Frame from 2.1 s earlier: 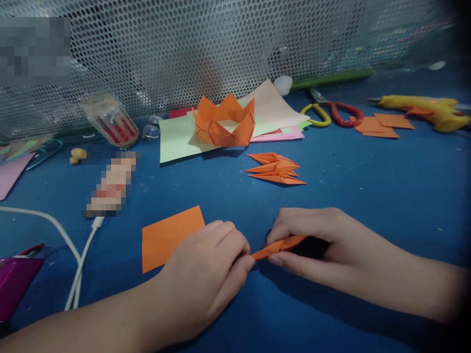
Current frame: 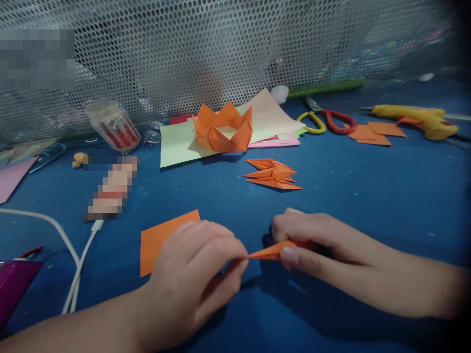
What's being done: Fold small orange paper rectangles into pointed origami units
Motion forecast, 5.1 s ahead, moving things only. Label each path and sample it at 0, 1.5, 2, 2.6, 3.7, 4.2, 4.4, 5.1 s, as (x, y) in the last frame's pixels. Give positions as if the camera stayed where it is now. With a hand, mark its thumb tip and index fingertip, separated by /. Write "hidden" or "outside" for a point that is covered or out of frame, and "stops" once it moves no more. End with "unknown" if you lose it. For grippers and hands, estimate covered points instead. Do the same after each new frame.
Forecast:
folded orange origami unit: (280, 251) (279, 169) stops
orange paper rectangle: (168, 240) (227, 260) (232, 250) (247, 261) (248, 250) (251, 252) (250, 252) (253, 248)
left hand: (227, 251)/(243, 262) (262, 268)/(259, 216) (238, 253)/(244, 238) (236, 250)/(263, 246) (241, 253)/(258, 237) (237, 248)/(256, 242) (235, 245)/(252, 246) (256, 269)/(259, 282)
right hand: (269, 245)/(289, 270) (286, 177)/(269, 178) (271, 273)/(243, 275) (264, 264)/(255, 248) (264, 232)/(246, 240) (271, 225)/(254, 240) (272, 229)/(257, 246) (272, 231)/(260, 247)

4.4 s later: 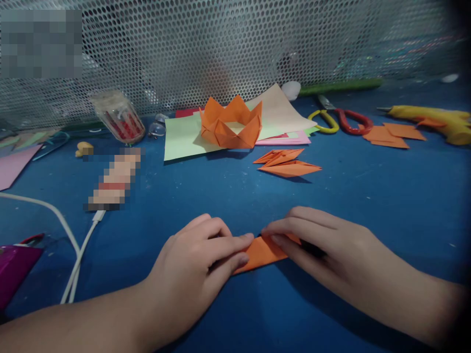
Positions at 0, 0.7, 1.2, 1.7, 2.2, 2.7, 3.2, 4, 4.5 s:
orange paper rectangle: (257, 252) (260, 248) (259, 248) (256, 250) (255, 250) (252, 251) (257, 251) (253, 249) (256, 230)
left hand: (240, 243)/(257, 245) (262, 270)/(263, 283) (259, 272)/(265, 274) (251, 268)/(235, 297) (242, 272)/(230, 296) (243, 272)/(233, 299) (233, 271)/(227, 301) (228, 254)/(254, 231) (227, 240)/(244, 215)
right hand: (280, 229)/(263, 246) (280, 230)/(266, 247) (277, 227)/(264, 244) (276, 228)/(265, 243) (283, 231)/(262, 249) (286, 263)/(260, 274) (298, 242)/(303, 267) (279, 223)/(267, 237) (289, 211)/(272, 217)

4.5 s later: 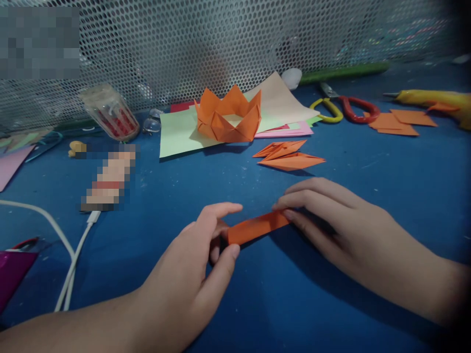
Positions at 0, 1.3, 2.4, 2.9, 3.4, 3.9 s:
orange paper rectangle: (256, 228) (271, 263) (265, 236) (267, 229) (271, 233) (291, 278)
left hand: (225, 241)/(243, 213) (288, 312)/(280, 255) (228, 244)/(238, 258) (242, 257)/(255, 256) (244, 266)/(249, 256) (246, 273)/(254, 246)
right hand: (291, 207)/(273, 215) (287, 245)/(271, 258) (269, 250)/(269, 260) (265, 236)/(281, 260) (259, 239)/(263, 227) (273, 238)/(253, 238)

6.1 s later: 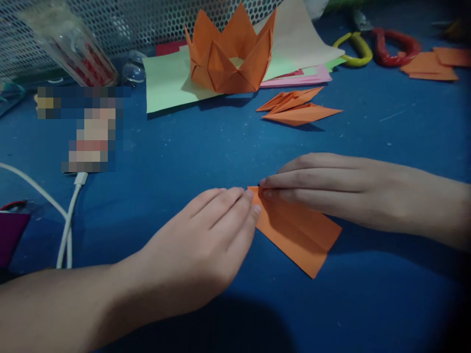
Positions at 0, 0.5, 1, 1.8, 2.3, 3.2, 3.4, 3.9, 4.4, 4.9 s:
orange paper rectangle: (296, 228) (297, 229) (295, 230) (280, 188) (276, 185) (274, 184) (274, 183) (275, 185) (276, 184) (283, 188)
left hand: (243, 228)/(254, 212) (234, 221)/(251, 211) (239, 225)/(251, 208) (244, 220)/(247, 220) (240, 228)/(247, 217) (254, 225)/(262, 222) (249, 222)/(260, 217) (250, 225)/(254, 221) (246, 221)/(262, 216) (241, 221)/(248, 226)
right hand: (309, 194)/(265, 205) (305, 196)/(272, 208) (301, 201)/(281, 213) (289, 218)/(273, 234) (272, 240)/(267, 231) (273, 197)/(268, 213) (272, 195)/(270, 209) (270, 192)/(295, 213) (275, 197)/(305, 210) (294, 185)/(290, 186)

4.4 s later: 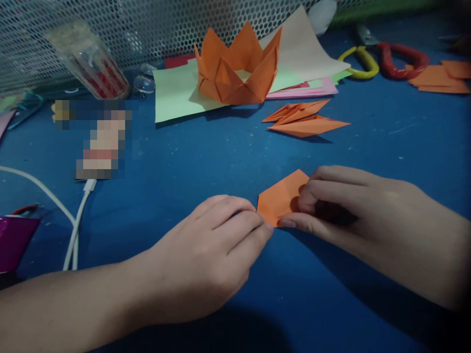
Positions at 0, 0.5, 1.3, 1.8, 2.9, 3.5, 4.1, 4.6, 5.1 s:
orange paper rectangle: (285, 198) (293, 202) (317, 240) (317, 245) (322, 243) (325, 244) (323, 239) (289, 237) (291, 236)
left hand: (254, 236)/(271, 230) (249, 236)/(256, 240) (262, 245)/(271, 234) (254, 240)/(266, 233) (271, 254)/(278, 229) (280, 273)/(284, 236) (279, 276)/(284, 234) (295, 324)/(288, 308) (288, 309)/(287, 303)
right hand: (284, 213)/(315, 225) (303, 199)/(299, 200) (283, 208)/(272, 216) (311, 225)/(273, 236) (341, 221)/(278, 232) unknown

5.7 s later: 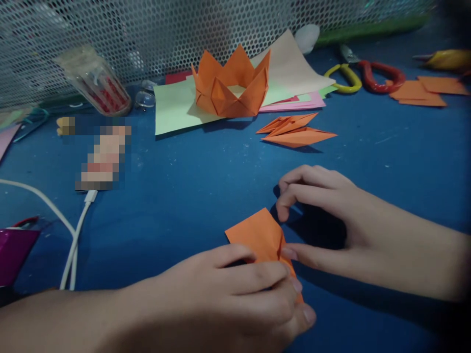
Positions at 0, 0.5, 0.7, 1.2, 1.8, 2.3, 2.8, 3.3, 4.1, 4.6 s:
orange paper rectangle: (265, 247) (265, 248) (267, 248) (270, 249) (277, 258) (276, 260) (275, 259) (275, 257) (280, 260) (280, 259)
left hand: (295, 315)/(298, 316) (283, 327)/(305, 308) (286, 323)/(305, 308) (280, 313)/(299, 306) (278, 284)/(282, 282) (269, 286)/(282, 273) (251, 286)/(275, 262) (250, 280)/(275, 258) (252, 281)/(273, 250) (254, 294)/(269, 244)
right hand: (274, 243)/(282, 226) (277, 207)/(259, 211) (270, 224)/(262, 224) (271, 219)/(255, 203) (293, 239)/(273, 250) (297, 242)/(266, 240) (291, 240)/(268, 248) (300, 247)/(271, 255) (293, 232)/(267, 235) (300, 242)/(288, 256)

